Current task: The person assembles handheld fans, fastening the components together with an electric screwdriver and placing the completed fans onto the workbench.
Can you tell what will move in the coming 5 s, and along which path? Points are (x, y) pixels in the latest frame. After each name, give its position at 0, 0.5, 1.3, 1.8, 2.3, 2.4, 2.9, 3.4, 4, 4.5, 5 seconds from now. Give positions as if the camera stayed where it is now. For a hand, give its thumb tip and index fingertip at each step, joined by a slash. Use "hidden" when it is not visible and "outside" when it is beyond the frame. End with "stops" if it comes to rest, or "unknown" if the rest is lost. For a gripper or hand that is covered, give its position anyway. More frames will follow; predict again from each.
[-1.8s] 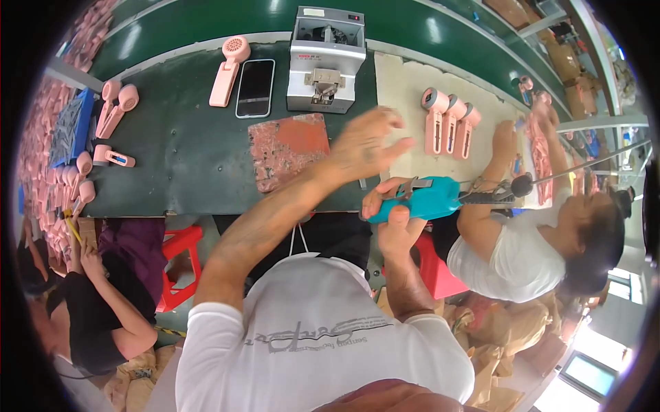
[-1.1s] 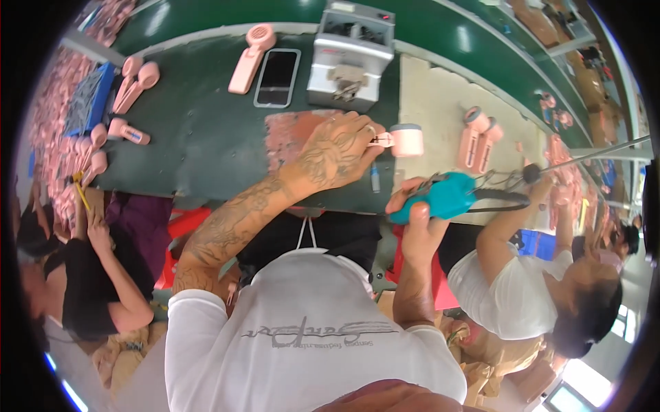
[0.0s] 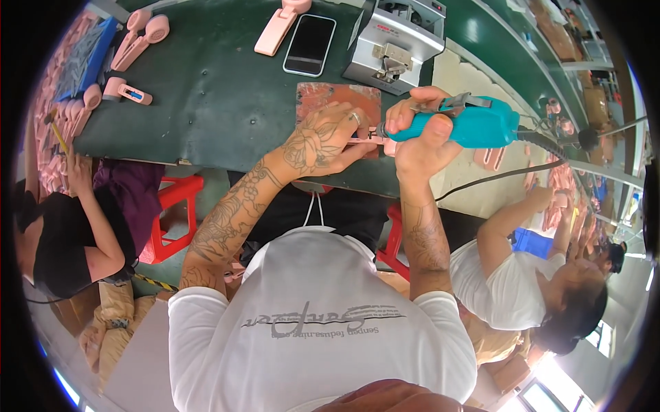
teal electric screwdriver: (462, 124) (465, 124) (458, 57) (452, 80) (449, 74) (461, 71) (450, 47) (458, 102) (448, 103) (473, 209) (458, 215)
pink handheld fan: (375, 142) (377, 140) (376, 120) (376, 122) (376, 121) (378, 122) (376, 120) (376, 122) (370, 118) (218, 70) (148, 70)
left hand: (366, 146)/(359, 128) (370, 147)/(369, 128) (373, 132)/(371, 104) (375, 133)/(370, 107) (373, 134)/(367, 104) (372, 136)/(375, 102) (352, 134)/(372, 101) (366, 124)/(371, 104) (365, 124)/(372, 103) (213, 90)/(213, 76) (492, 152)/(478, 132)
right hand: (439, 122)/(413, 93) (445, 124)/(415, 89) (429, 39)/(412, 45) (422, 67)/(413, 69) (425, 61)/(409, 68) (440, 53)/(422, 55) (425, 33)/(409, 41) (433, 88)/(418, 82) (422, 94)/(410, 98) (469, 212)/(436, 180) (432, 216)/(430, 186)

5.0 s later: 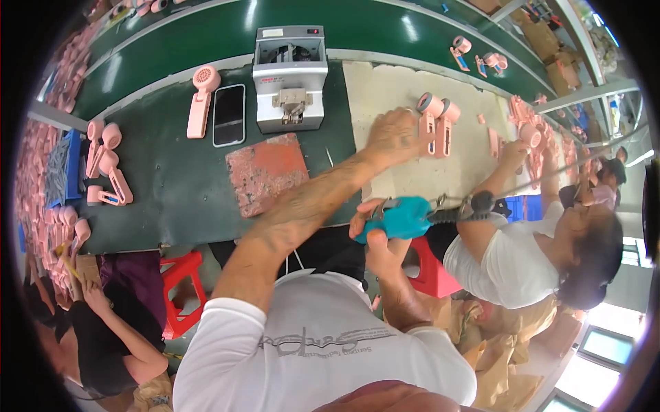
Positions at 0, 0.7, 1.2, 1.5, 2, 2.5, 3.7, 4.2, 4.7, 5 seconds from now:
teal electric screwdriver: (397, 220) (402, 180) (329, 60) (319, 61) (328, 101) (330, 107) (338, 89) (335, 123) (335, 125) (385, 168)
pink handheld fan: (427, 121) (327, 155) (300, 168) (301, 165) (301, 166) (298, 167) (302, 165) (298, 167) (292, 166) (295, 184)
left hand: (431, 139)/(413, 126) (322, 165)/(315, 154) (298, 176)/(292, 156) (302, 176)/(295, 154) (300, 175)/(291, 152) (301, 177)/(292, 155) (293, 171)/(290, 153) (293, 173)/(291, 158) (289, 167)/(289, 154) (291, 193)/(293, 183)
right hand: (365, 232)/(362, 203) (383, 185)/(370, 167) (301, 56)/(295, 64) (291, 65)/(290, 75) (295, 106)/(293, 105) (299, 111)/(299, 115) (307, 87)/(301, 92) (307, 127)/(304, 128) (306, 135)/(306, 136) (389, 169)/(350, 148)

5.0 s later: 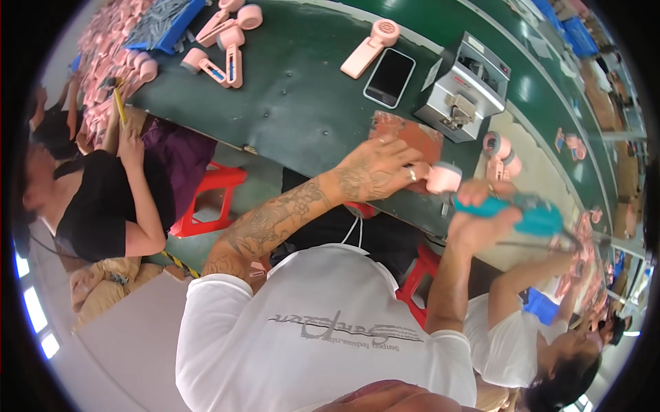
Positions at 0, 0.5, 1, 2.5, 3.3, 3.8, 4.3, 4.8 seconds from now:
teal electric screwdriver: (513, 213) (503, 252) (499, 263) (514, 101) (501, 132) (505, 126) (511, 100) (510, 150)
pink handheld fan: (425, 175) (246, 50) stops
pink handheld fan: (494, 156) (494, 156) (488, 159) (434, 160) stops
left hand: (412, 180)/(420, 172) (378, 97)/(374, 75) (493, 184)/(495, 160) (428, 169)/(434, 147) (428, 170)/(433, 145) (430, 170)/(428, 142) (426, 156)/(437, 142) (424, 155)/(431, 142)
right hand: (519, 217)/(492, 180) (494, 263)/(479, 223) (491, 274)/(479, 235) (498, 83)/(485, 83) (483, 120)/(470, 120) (487, 112)/(476, 110) (496, 87)/(480, 92) (491, 134)/(477, 127)

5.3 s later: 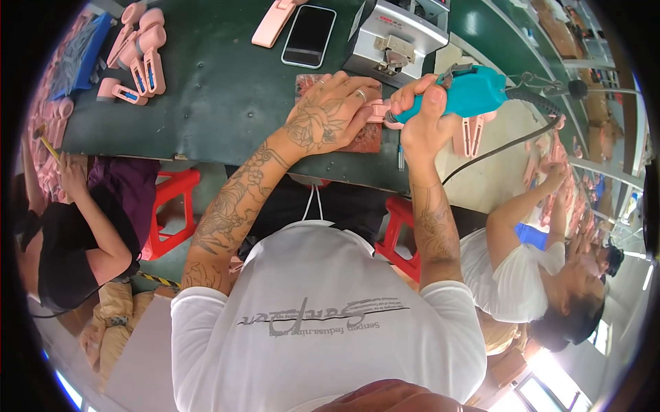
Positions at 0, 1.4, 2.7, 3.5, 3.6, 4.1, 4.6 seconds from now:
teal electric screwdriver: (456, 95) (488, 218) (455, 53) (449, 78) (447, 74) (457, 39) (463, 95)
pink handheld fan: (376, 111) (159, 59) stops
pink handheld fan: (461, 135) (462, 115) (375, 115) stops
left hand: (368, 113)/(372, 99) (467, 128)/(447, 110) (372, 124)/(370, 101) (372, 125)/(368, 103) (373, 124)/(367, 102) (368, 117)/(369, 104) (363, 116)/(367, 102)
right hand: (434, 86)/(415, 87) (476, 220)/(466, 191) (431, 34)/(409, 38) (428, 67)/(410, 73) (427, 63)/(407, 71) (438, 25)/(420, 28) (441, 82)/(419, 74)

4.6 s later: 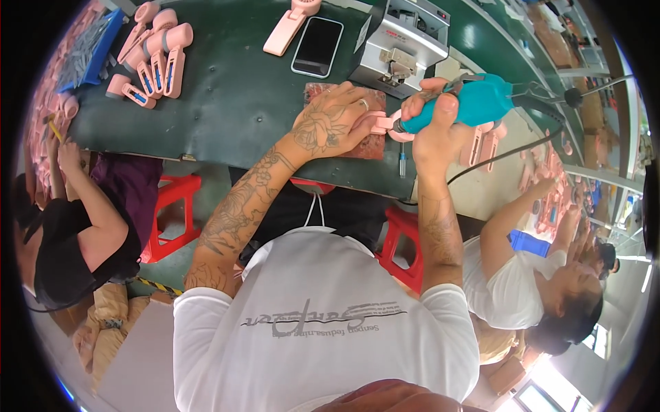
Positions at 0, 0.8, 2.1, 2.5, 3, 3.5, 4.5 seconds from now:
teal electric screwdriver: (464, 104) (454, 111) (457, 225) (470, 202) (487, 91) (458, 50) (452, 77)
pink handheld fan: (381, 124) (381, 123) (188, 54) (188, 54) (188, 54) (188, 54) hidden
pink handheld fan: (473, 144) (473, 144) (478, 133) (446, 136) (386, 121) (381, 116) (381, 118)
left hand: (370, 124)/(373, 111) (372, 121)/(378, 109) (484, 148)/(469, 128) (439, 141)/(438, 132) (373, 119)/(377, 107) (376, 129)/(378, 102) (375, 128)/(372, 102)
right hand: (444, 92)/(425, 84) (430, 105)/(416, 104) (447, 243)/(425, 200) (465, 211)/(446, 180) (480, 76)/(452, 62) (443, 38)/(425, 41) (428, 65)/(413, 73)

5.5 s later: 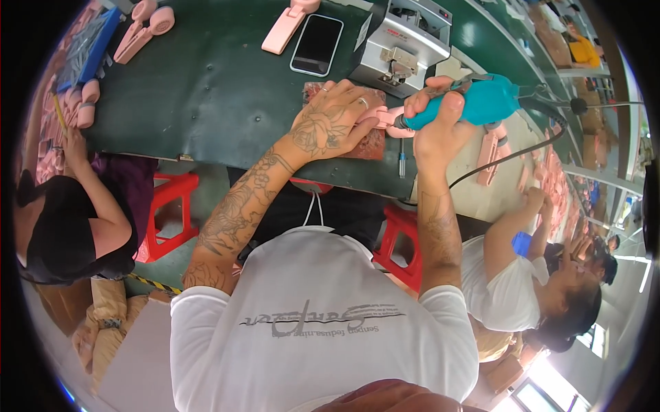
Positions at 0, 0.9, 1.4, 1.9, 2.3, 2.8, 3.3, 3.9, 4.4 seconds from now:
teal electric screwdriver: (467, 103) (457, 99) (491, 188) (474, 210) (478, 221) (480, 200) (477, 131) stops
pink handheld fan: (384, 118) (381, 117) (345, 114) (137, 69) stops
pink handheld fan: (488, 151) (488, 151) (488, 151) (488, 151) (487, 140) (434, 136) (385, 148) stops
left hand: (371, 122)/(379, 100) (373, 122)/(378, 103) (337, 126)/(340, 120) (373, 111)/(373, 92) (493, 151)/(478, 128) (425, 139)/(429, 130) (378, 149)/(373, 134) (382, 152)/(373, 131) (380, 155)/(372, 134)
right hand: (451, 91)/(429, 82) (431, 92)/(414, 95) (501, 200)/(459, 159) (461, 221)/(441, 188) (472, 234)/(450, 197) (475, 205)/(452, 179) (473, 132)/(439, 99) (461, 127)/(429, 97) (457, 122)/(430, 95)

